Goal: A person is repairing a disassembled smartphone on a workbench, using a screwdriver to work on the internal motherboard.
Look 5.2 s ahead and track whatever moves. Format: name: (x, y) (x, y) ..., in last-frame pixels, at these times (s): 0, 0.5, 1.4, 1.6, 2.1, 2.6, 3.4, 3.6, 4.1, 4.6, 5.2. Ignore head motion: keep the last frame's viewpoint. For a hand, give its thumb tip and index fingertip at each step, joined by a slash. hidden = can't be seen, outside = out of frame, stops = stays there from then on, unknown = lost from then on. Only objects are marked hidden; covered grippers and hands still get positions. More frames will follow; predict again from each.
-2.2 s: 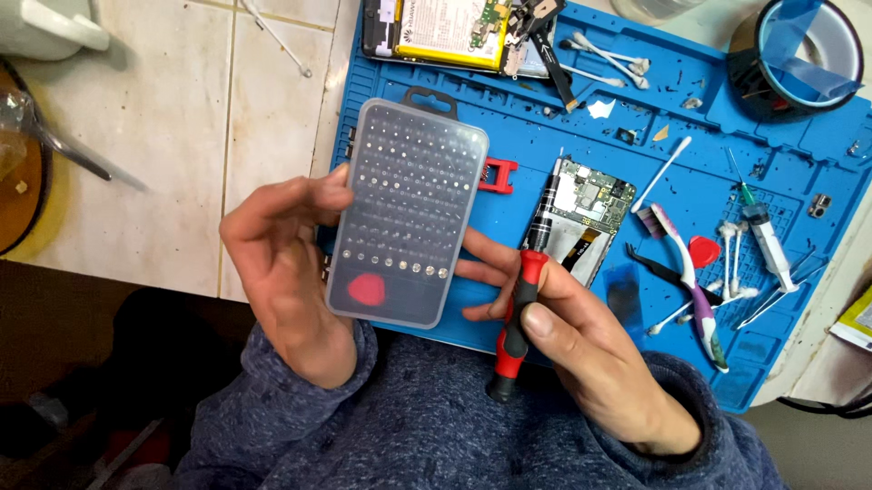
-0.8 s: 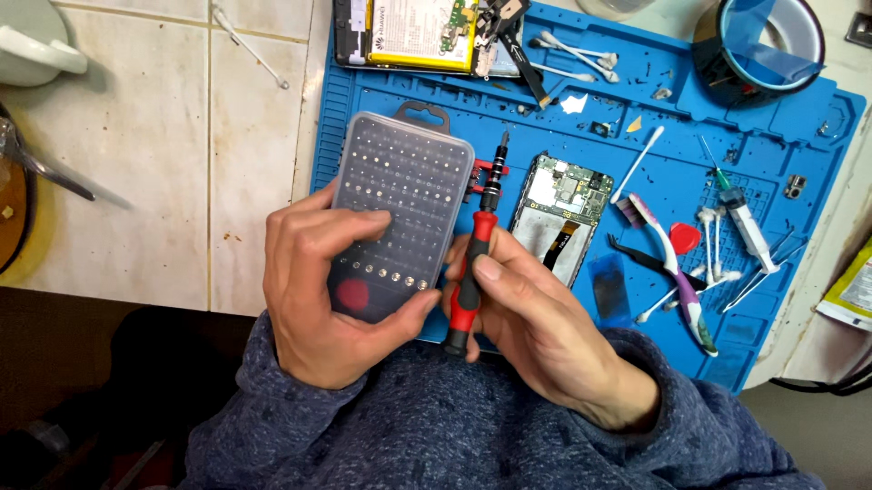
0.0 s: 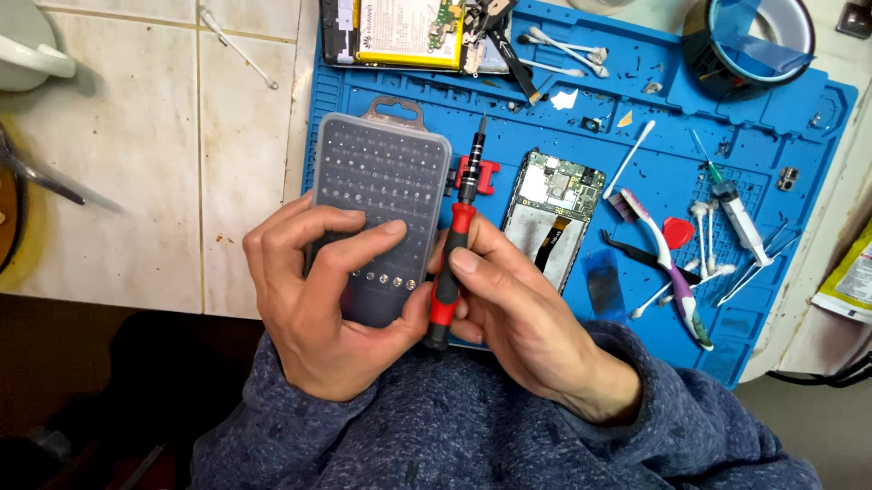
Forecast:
red and black screwdriver: (458, 234) (476, 240) (478, 312) (476, 318) (459, 343) (498, 337) (524, 307) (532, 295) (568, 262) (565, 248) (560, 243)
small metal screwdriver bit: (482, 125) (500, 134) (416, 243) (414, 259) (364, 295) (352, 271) (377, 243) hidden hidden hidden hidden
left hand: (433, 272)/(392, 229) (445, 281)/(389, 223) (204, 245)/(190, 237) (280, 255)/(260, 247) (342, 294)/(356, 282) (344, 267)/(344, 268) (377, 229)/(359, 242) (371, 251)/(365, 243) (377, 268)/(368, 237) (358, 243)/(340, 219) (372, 206)/(351, 215)
right hand: (457, 255)/(439, 264) (477, 262)/(441, 258) (481, 347)/(506, 343) (480, 352)/(505, 343) (459, 375)/(487, 360) (494, 371)/(518, 350) (519, 336)/(545, 318) (524, 327)/(550, 310) (559, 295)/(584, 280) (557, 280)/(580, 265) (554, 273)/(575, 260)

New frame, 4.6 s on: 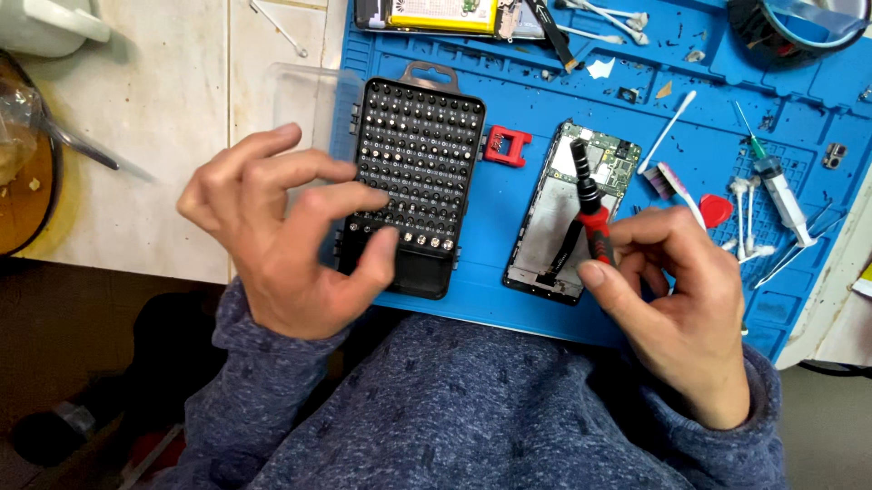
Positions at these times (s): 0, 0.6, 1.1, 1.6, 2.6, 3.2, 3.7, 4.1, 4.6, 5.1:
red and black screwdriver: (597, 231) (592, 226) (594, 232) (588, 233) (537, 297) (550, 282) (742, 279) (747, 268) (715, 261) (712, 278)
slim metal screwdriver bit: hidden hidden hidden (392, 190) (484, 299) (496, 285) (669, 268) (686, 252) (658, 249) (651, 262)
left hand: (389, 219)/(370, 195) (402, 183)/(382, 191) (391, 161)/(380, 184) (393, 162)/(376, 177) (434, 420)/(431, 402) (368, 416)/(393, 368) (468, 301)/(476, 279) (477, 245)/(473, 226) (472, 227)/(488, 117) (507, 236)/(522, 126)
right hand: (587, 264)/(612, 249) (585, 256)/(607, 243) (587, 263)/(610, 248) (581, 262)/(604, 247) (497, 303)/(493, 298) (510, 288)/(505, 283) (680, 276)/(684, 262) (702, 261)/(708, 266) (672, 259)/(683, 255) (663, 273)/(677, 273)

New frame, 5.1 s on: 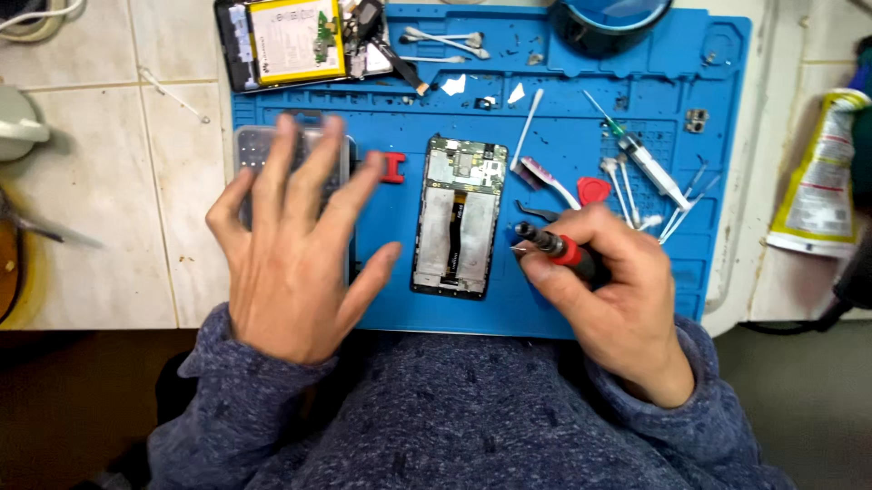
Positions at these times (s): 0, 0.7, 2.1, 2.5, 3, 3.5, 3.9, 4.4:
red and black screwdriver: (572, 255) (530, 244) (571, 260) (567, 259) (572, 263) (670, 183) (605, 143) (598, 137)
slim metal screwdriver bit: (519, 249) (484, 253) (454, 233) (450, 235) (464, 242) (537, 171) (512, 145) (510, 142)
left hand: (398, 247)/(372, 151) (478, 262)/(473, 238) (433, 229)/(425, 225) (429, 232)/(421, 227) (451, 248)/(453, 235) (476, 236)/(464, 191) (480, 241)/(464, 183) (481, 248)/(462, 186)
right hand: (530, 257)/(543, 255) (506, 261)/(502, 263) (574, 279)/(585, 245) (564, 281)/(575, 242) (590, 280)/(587, 237) (752, 191)/(787, 167) (629, 141)/(676, 123) (621, 131)/(665, 111)

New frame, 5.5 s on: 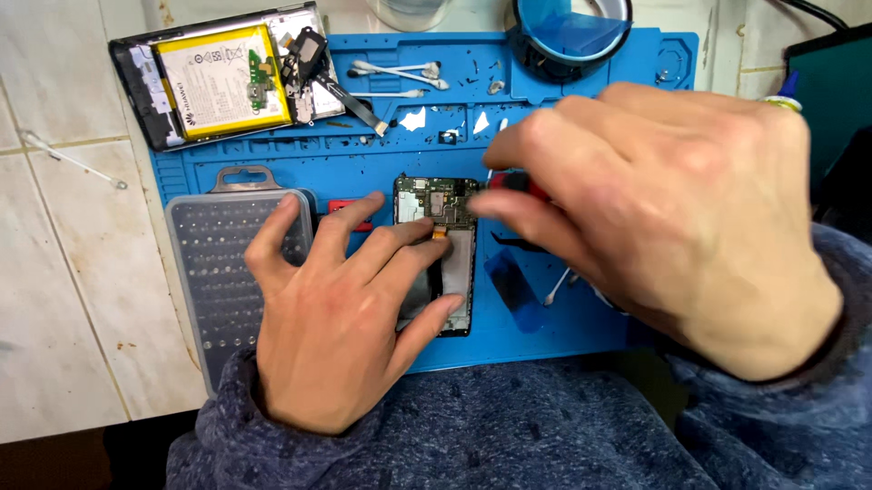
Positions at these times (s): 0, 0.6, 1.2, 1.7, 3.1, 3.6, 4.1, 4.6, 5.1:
red and black screwdriver: (518, 182) (533, 178) (541, 175) (546, 166) (568, 182) (577, 181) (578, 190) (593, 198) (593, 198)
right hand: (464, 199)/(527, 165) (546, 174)/(539, 145) (534, 177)/(560, 133) (520, 191)/(569, 115) (592, 195)/(609, 134) (582, 185)/(614, 154) (570, 228)/(634, 133) (621, 203)/(642, 188) (621, 205)/(644, 196)

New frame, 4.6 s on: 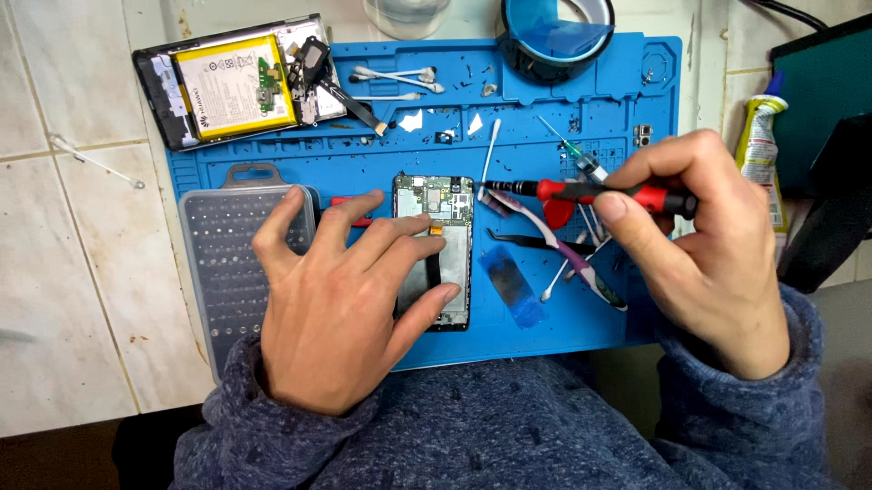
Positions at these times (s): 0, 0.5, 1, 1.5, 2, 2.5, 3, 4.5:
red and black screwdriver: (579, 192) (579, 192) (567, 196) (564, 183) (560, 187) (561, 185) (557, 186) (530, 169)
right hand: (605, 195)/(625, 181) (606, 198)/(627, 189) (600, 219)/(619, 176) (576, 185)/(622, 159) (574, 186)/(615, 165) (574, 182)/(610, 167) (566, 187)/(607, 166) (489, 197)/(546, 126)

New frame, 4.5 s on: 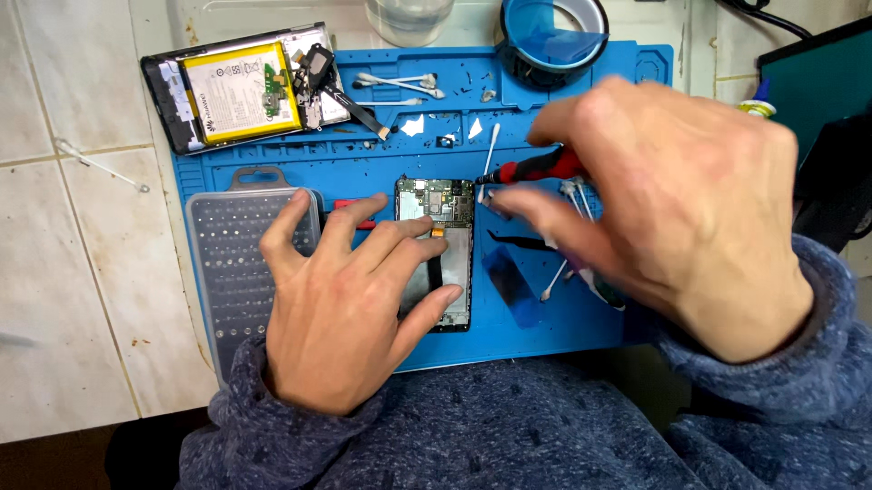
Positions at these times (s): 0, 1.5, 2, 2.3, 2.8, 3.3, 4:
red and black screwdriver: (531, 169) (442, 284) (409, 263) (398, 263) (417, 273) (423, 282) (413, 268)
slim metal screwdriver bit: hidden (436, 177) (384, 160) (423, 155) (478, 179) (520, 223) (518, 216)
purple and white toothbrush: (561, 252) (561, 252) (551, 223) (557, 214) (569, 229) (561, 233) (561, 233)
black curved tweezers: (531, 242) (531, 242) (531, 242) (537, 241) (591, 206) (633, 217) (624, 249)
left hand: (459, 289)/(437, 248) (452, 305)/(433, 300) (416, 286)/(395, 283) (401, 286)/(394, 273) (425, 294)/(415, 279) (442, 301)/(421, 272) (431, 276)/(402, 258)
right hand: (492, 196)/(547, 127) (449, 341)/(467, 334) (540, 263)/(556, 240) (544, 249)/(561, 239) (582, 224)/(601, 201) (625, 226)/(615, 201) (595, 251)/(629, 227)

